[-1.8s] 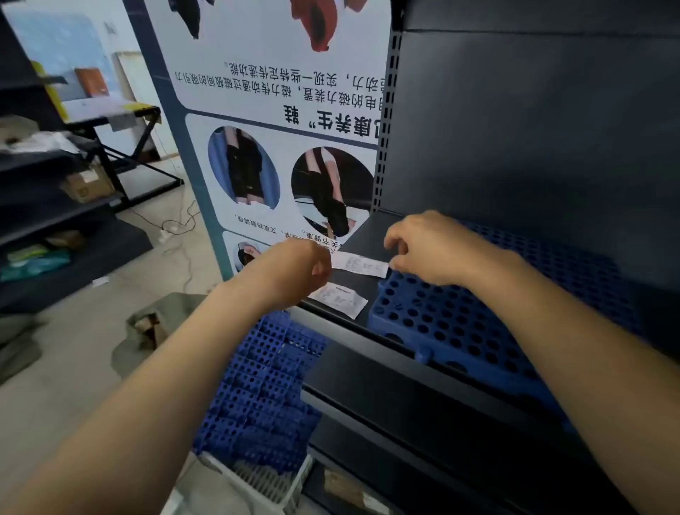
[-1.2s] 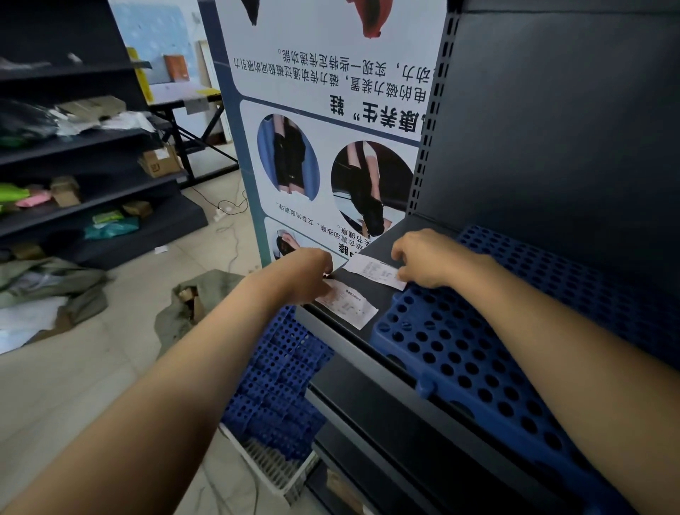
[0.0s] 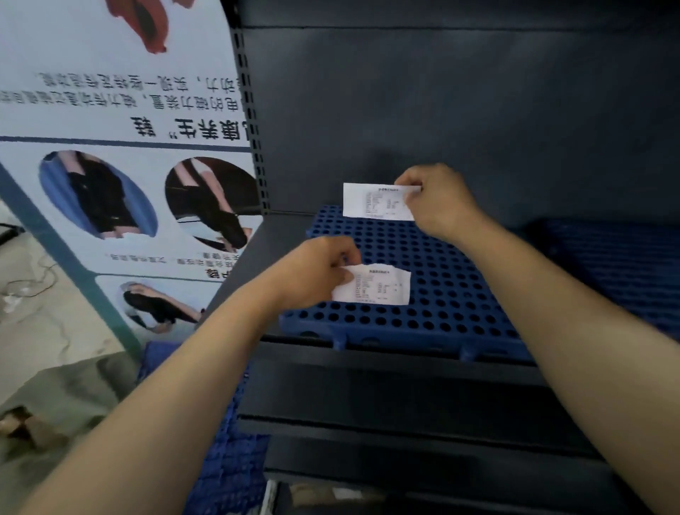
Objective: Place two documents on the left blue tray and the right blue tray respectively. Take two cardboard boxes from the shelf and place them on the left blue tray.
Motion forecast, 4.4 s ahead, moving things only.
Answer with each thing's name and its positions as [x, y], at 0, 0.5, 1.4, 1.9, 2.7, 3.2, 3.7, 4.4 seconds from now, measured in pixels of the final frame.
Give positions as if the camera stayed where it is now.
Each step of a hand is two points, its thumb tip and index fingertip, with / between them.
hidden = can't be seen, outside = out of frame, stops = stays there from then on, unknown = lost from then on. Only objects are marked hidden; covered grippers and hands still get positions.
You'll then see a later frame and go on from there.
white paper receipt with torn edge: [372, 285] [395, 306] [390, 309] stops
white paper receipt: [380, 202] [418, 232] [456, 248] [660, 248] outside outside stops
left hand: [349, 273]/[360, 270] [375, 297]/[380, 292] [367, 291]/[375, 282] [658, 289]/[665, 284] outside outside unknown
right hand: [418, 188]/[393, 189] [454, 216]/[435, 215] [490, 229]/[468, 228] outside outside outside unknown

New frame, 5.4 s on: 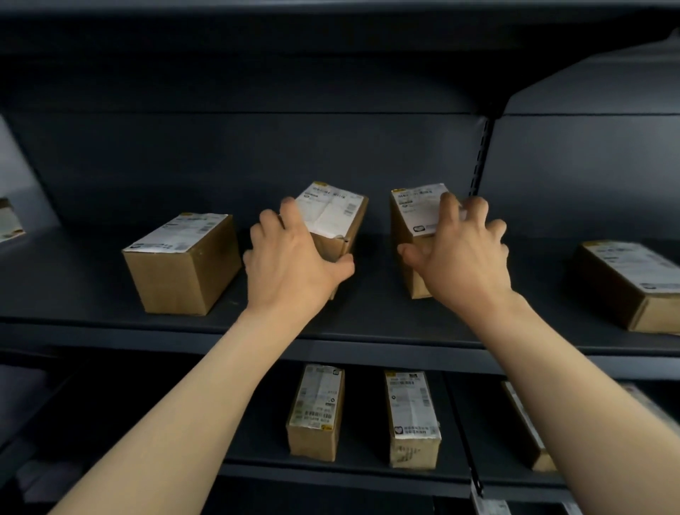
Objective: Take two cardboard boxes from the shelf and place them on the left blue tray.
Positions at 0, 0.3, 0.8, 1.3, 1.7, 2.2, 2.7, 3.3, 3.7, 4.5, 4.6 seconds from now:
small cardboard box with white label: [328, 223] [288, 218] outside hidden hidden hidden hidden hidden hidden hidden hidden
small cardboard box with white label: [423, 236] [384, 222] [189, 329] hidden hidden hidden hidden hidden hidden hidden hidden
left hand: [352, 254]/[290, 192] [322, 261]/[228, 179] unknown
right hand: [402, 243]/[449, 193] [361, 237]/[402, 176] [155, 373]/[198, 236] unknown

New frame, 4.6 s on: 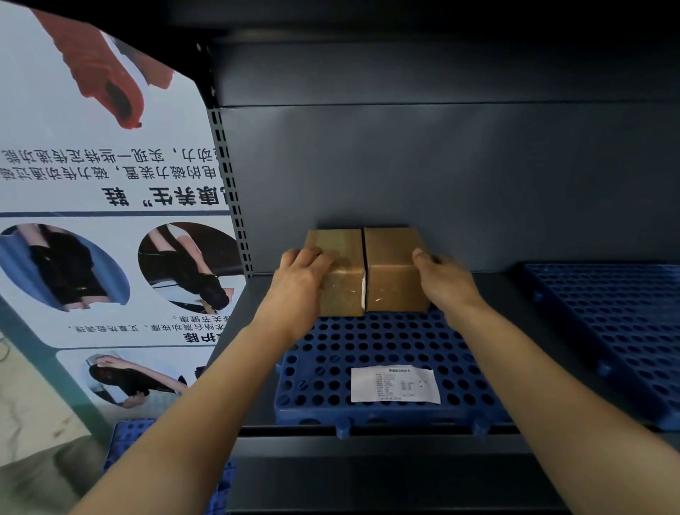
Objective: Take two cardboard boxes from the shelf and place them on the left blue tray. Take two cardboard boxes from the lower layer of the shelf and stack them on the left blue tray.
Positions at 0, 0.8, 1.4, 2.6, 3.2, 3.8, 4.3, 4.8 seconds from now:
small cardboard box with white label: [336, 272] [364, 293] stops
left hand: [308, 285]/[334, 246] [576, 254]/[603, 239] unknown
right hand: [417, 242]/[429, 253] [614, 267]/[626, 249] unknown

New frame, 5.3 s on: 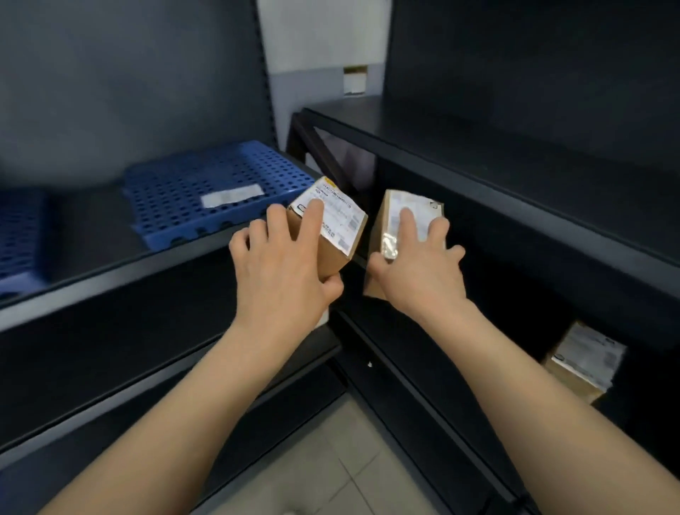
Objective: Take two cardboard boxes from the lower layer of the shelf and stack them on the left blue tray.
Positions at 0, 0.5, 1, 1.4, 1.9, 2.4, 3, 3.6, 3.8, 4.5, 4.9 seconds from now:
small cardboard box with white label: [327, 226] outside outside outside outside outside outside outside outside outside hidden
small cardboard box with white label: [404, 240] [112, 121] outside outside outside outside outside stops
left hand: [333, 273]/[309, 202] outside outside outside outside outside outside outside outside outside outside/[19, 180]
right hand: [374, 248]/[405, 203] [84, 154]/[120, 73] outside outside outside/[8, 140] outside/[27, 155] outside outside outside outside [135, 202]/[155, 189]

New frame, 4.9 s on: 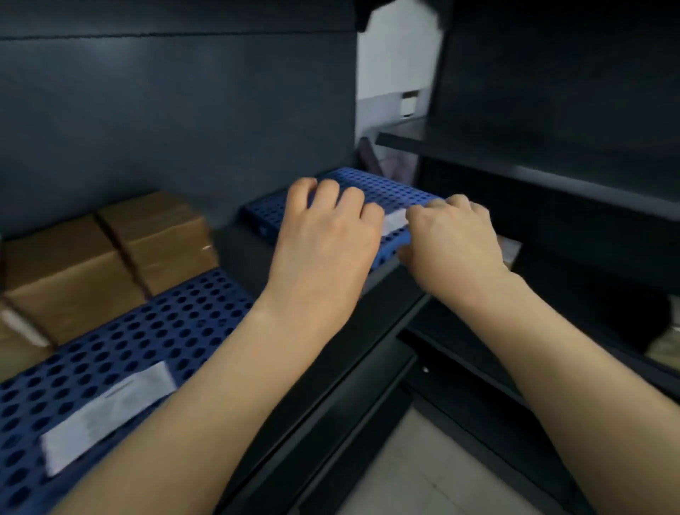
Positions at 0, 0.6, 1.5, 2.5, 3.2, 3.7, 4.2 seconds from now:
small cardboard box with white label: [508, 252] [508, 252] [509, 246] [606, 262] [626, 276] [560, 271] [526, 289]
small cardboard box with white label: hidden outside outside outside [674, 315] [604, 282] [629, 254]
left hand: [339, 233]/[350, 231] [575, 301]/[589, 282] [515, 262]/[500, 248] [617, 288]/[585, 257] [643, 304]/[603, 271] [580, 305]/[538, 269] [553, 347]/[488, 289]
right hand: [410, 238]/[417, 223] [651, 296]/[667, 281] [555, 268]/[567, 260] [648, 308]/[679, 302] [649, 320]/[670, 297] [581, 301]/[592, 256] [570, 292]/[600, 192]

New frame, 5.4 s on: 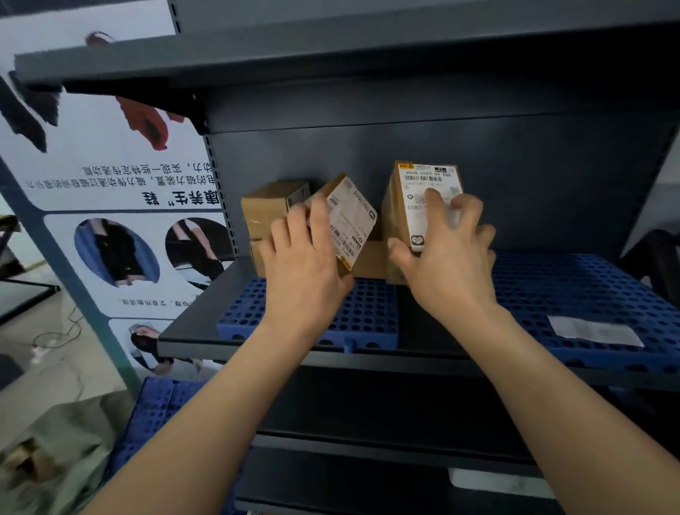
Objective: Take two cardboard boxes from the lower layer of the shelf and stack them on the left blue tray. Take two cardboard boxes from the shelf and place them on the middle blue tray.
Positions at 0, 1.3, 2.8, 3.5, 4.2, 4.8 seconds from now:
small cardboard box with white label: [340, 224] [319, 221] [329, 217] [329, 217] hidden hidden
small cardboard box with white label: [423, 218] [384, 196] [377, 205] [377, 205] hidden hidden
left hand: [345, 281]/[312, 203] [329, 231]/[335, 182] [352, 215]/[366, 194] [557, 299]/[599, 294] unknown
right hand: [393, 237]/[431, 187] [400, 171]/[416, 176] [397, 196]/[415, 181] [628, 328]/[675, 332] unknown

